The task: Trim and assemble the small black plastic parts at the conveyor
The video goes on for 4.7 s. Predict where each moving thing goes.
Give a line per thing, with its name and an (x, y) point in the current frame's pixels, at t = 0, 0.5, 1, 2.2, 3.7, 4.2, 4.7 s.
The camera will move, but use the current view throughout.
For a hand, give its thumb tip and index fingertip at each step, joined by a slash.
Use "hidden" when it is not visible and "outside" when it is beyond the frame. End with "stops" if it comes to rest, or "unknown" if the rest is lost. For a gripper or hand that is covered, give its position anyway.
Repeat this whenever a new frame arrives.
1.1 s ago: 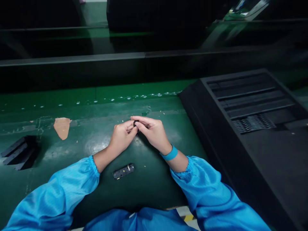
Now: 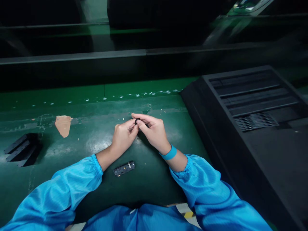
black oblong plastic shell: (137, 121) (137, 121) (136, 122) (138, 121) (124, 156) (152, 144) (195, 124)
black oblong plastic shell: (124, 169) (124, 169) (124, 169) (124, 169) (115, 161) hidden hidden
left hand: (138, 125)/(140, 129) (137, 125)/(140, 128) (141, 124)/(141, 121) (142, 127)/(143, 124) (115, 167)/(118, 157) unknown
right hand: (138, 121)/(132, 116) (138, 123)/(131, 116) (142, 120)/(138, 115) (138, 123)/(137, 117) (123, 162)/(123, 154) (121, 154)/(121, 149) (212, 134)/(204, 125)

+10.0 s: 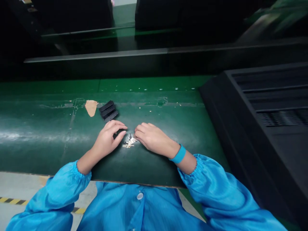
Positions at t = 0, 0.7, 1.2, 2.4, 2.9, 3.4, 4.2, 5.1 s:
small black adhesive strip: hidden hidden (140, 129) (146, 118) (146, 120) (144, 114) (148, 120) (147, 120)
beige backing paper scrap: hidden hidden hidden (147, 118) hidden hidden (189, 112) (189, 112)
left hand: (125, 132)/(128, 130) (132, 141)/(133, 135) (136, 129)/(140, 130) (149, 121)/(147, 122) (146, 123)/(147, 124) (147, 117)/(144, 117) (148, 121)/(146, 122) (145, 122)/(147, 123)
right hand: (136, 137)/(137, 138) (137, 137)/(139, 139) (146, 124)/(143, 126) (151, 116)/(150, 116) (149, 121)/(145, 121) (174, 107)/(173, 111) (152, 119)/(149, 123) (150, 120)/(147, 121)

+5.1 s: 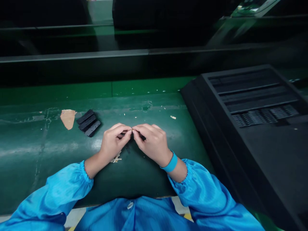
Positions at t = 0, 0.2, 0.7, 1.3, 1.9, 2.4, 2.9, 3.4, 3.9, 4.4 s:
black oblong plastic shell: hidden hidden hidden hidden hidden hidden (81, 119) (107, 114) (133, 127) (134, 128)
small black adhesive strip: (132, 130) (132, 130) (132, 130) (133, 128) (131, 128) (134, 130) (138, 124) stops
beige backing paper scrap: hidden hidden hidden (145, 123) (135, 125) stops
left hand: (130, 132)/(132, 133) (131, 132)/(133, 133) (131, 131)/(131, 132) (123, 135)/(131, 132) (123, 137)/(132, 132) (128, 141)/(135, 136) (88, 120)/(83, 117) (107, 121)/(102, 115) (136, 132)/(133, 126) (137, 132)/(135, 128)
right hand: (135, 130)/(132, 131) (135, 130)/(131, 132) (138, 129)/(134, 132) (150, 121)/(146, 123) (143, 123)/(146, 129) (133, 133)/(136, 139) (135, 128)/(137, 134) (136, 126)/(138, 130) stops

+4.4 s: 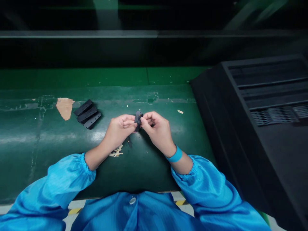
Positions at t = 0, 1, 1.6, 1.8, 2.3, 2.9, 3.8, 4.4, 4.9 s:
right hand: (142, 119)/(142, 122) (142, 120)/(143, 123) (141, 120)/(143, 123) (141, 120)/(144, 124) (138, 121)/(140, 124) (140, 122)/(138, 123) (141, 126)/(134, 125) (142, 125)/(137, 126) (142, 126)/(137, 126)

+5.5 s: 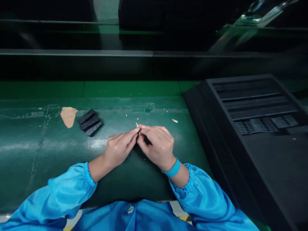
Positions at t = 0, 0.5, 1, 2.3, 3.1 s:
black oblong plastic shell: (140, 136) (140, 136) (135, 131) stops
left hand: (134, 135)/(139, 131) (134, 135)/(139, 129) (136, 129)/(133, 126) (135, 129)/(131, 127) (135, 130)/(130, 128)
right hand: (142, 134)/(138, 135) (140, 134)/(138, 134) (138, 133)/(141, 126) (141, 132)/(133, 128) (140, 132)/(133, 127)

